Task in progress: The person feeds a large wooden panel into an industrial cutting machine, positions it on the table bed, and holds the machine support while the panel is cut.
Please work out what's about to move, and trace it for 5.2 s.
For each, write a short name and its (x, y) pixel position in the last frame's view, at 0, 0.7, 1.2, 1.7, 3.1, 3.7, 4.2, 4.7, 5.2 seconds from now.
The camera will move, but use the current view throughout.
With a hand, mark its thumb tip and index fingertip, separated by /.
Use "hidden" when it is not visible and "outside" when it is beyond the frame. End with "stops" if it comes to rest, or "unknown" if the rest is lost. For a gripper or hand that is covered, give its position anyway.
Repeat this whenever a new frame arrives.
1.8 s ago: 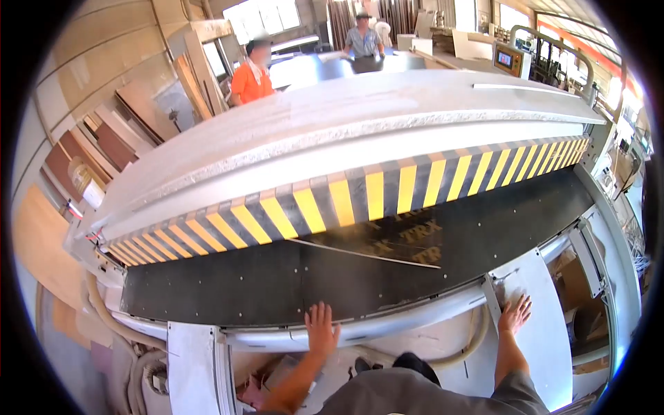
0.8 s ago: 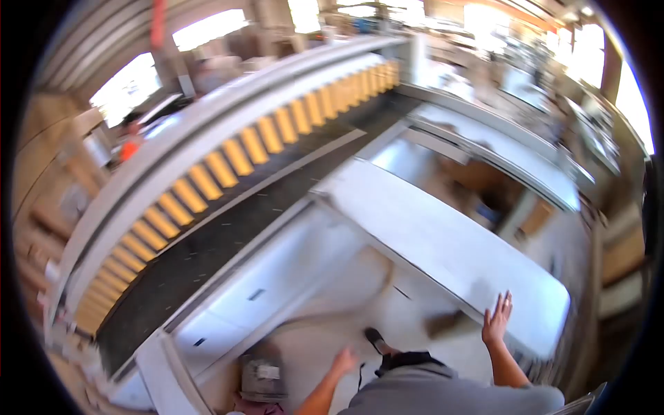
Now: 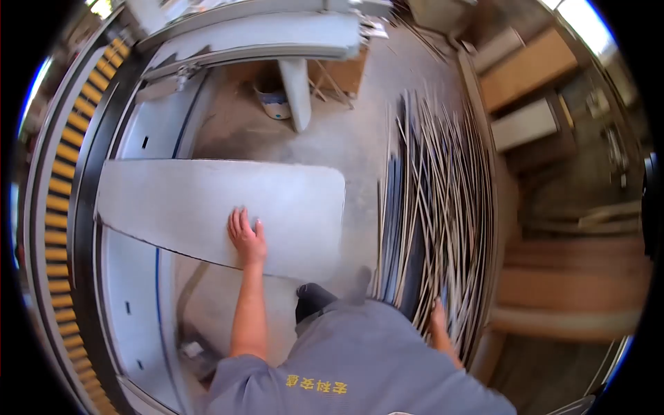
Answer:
left hand: (257, 222)/(243, 209) (232, 183)/(216, 183) (220, 193)/(209, 202) (161, 173)/(154, 183) (96, 197)/(92, 206) (38, 137)/(34, 139) (34, 142)/(41, 125) unknown
right hand: (438, 298)/(433, 298) (376, 65)/(370, 79) (251, 59)/(251, 72) (165, 66)/(166, 77) (155, 62)/(156, 54) (145, 66)/(146, 55) (144, 68)/(147, 57) (150, 64)/(152, 56) (143, 67)/(145, 57)

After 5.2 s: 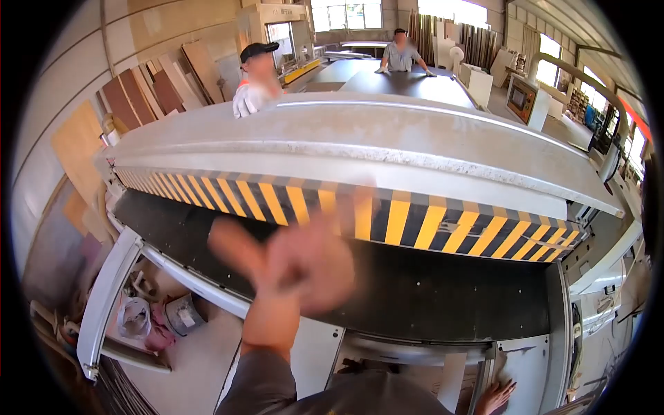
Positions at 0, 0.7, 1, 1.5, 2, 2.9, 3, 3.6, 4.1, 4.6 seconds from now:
left hand: (227, 227)/(368, 219) (318, 305)/(406, 315) (288, 347)/(354, 390) (379, 357)/(385, 397) (363, 295)/(430, 309) (270, 310)/(351, 300) (249, 277)/(318, 214) (395, 339)/(391, 331) (298, 272)/(343, 223) (374, 320)/(375, 314)

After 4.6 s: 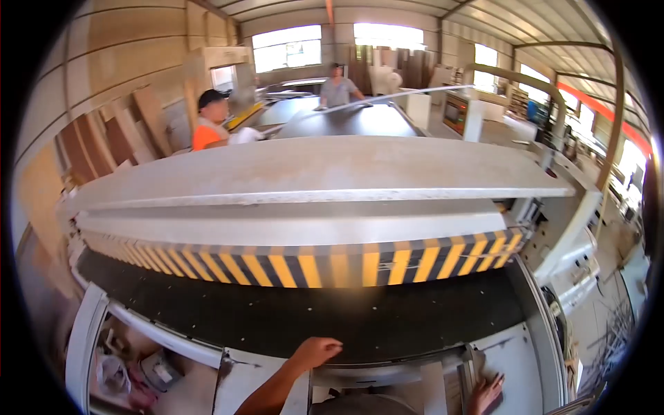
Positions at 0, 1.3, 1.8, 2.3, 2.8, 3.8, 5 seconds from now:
left hand: (336, 348)/(337, 343) (293, 350)/(293, 352) (245, 339)/(246, 343) (243, 338)/(244, 344) (366, 339)/(368, 325) (368, 398)/(352, 393) (335, 406)/(348, 393)

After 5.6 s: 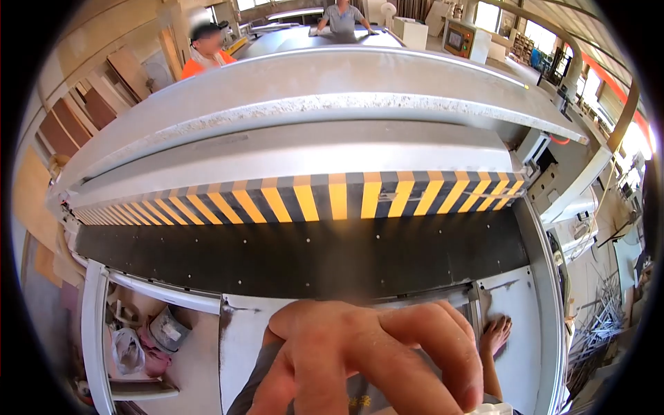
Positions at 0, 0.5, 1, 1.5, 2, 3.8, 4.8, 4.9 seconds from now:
black plywood panel with yellow TRX print: hidden hidden hidden hidden hidden (517, 270) (240, 246) (221, 243)
left hand: outside outside outside (397, 329)/(432, 306) (370, 236)/(365, 216) unknown

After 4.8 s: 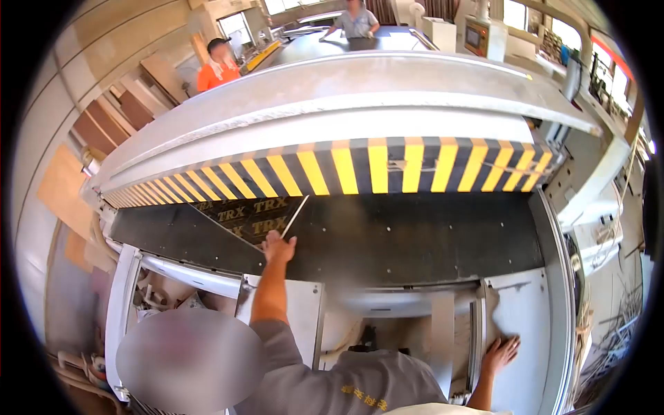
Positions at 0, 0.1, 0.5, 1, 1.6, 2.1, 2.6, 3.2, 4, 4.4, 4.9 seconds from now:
black plywood panel with yellow TRX print: (249, 216) (234, 214) (183, 219) (183, 219) hidden hidden (378, 216) (306, 260) (283, 253) (284, 252) (321, 265)
left hand: (294, 236)/(273, 230) (273, 231)/(253, 228) (292, 260)/(279, 248) (295, 282)/(285, 268) (296, 282)/(288, 268) (304, 276)/(297, 261) (383, 256)/(382, 236) (300, 328)/(288, 308) (248, 286)/(232, 275) (249, 287)/(234, 273) (245, 311)/(234, 295)
right hand: (501, 340)/(516, 336) (501, 341)/(517, 336) (500, 339)/(514, 336) (500, 340)/(514, 336) (501, 343)/(516, 338) (500, 343)/(515, 337) (500, 343)/(516, 338) (499, 342)/(516, 337) (394, 296)/(388, 298) (375, 297)/(379, 293) (357, 353)/(358, 351)

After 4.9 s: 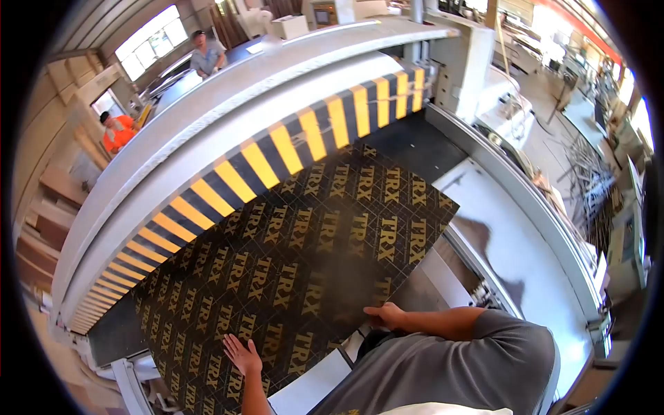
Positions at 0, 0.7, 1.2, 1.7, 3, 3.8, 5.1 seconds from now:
black plywood panel with yellow TRX print: (285, 259) (353, 231) (342, 205) (344, 183) (323, 176) hidden hidden
left hand: (250, 339)/(231, 332) (367, 338)/(356, 309) (345, 294)/(329, 263) (332, 231)/(321, 206) (305, 181)/(292, 177) (315, 181)/(307, 180) (253, 293)/(236, 293)
right hand: (367, 313)/(367, 311) (430, 276)/(429, 279) (480, 225)/(491, 217) (480, 222)/(491, 214) (479, 222)/(490, 211) (479, 224)/(489, 215) (473, 221)/(483, 215)

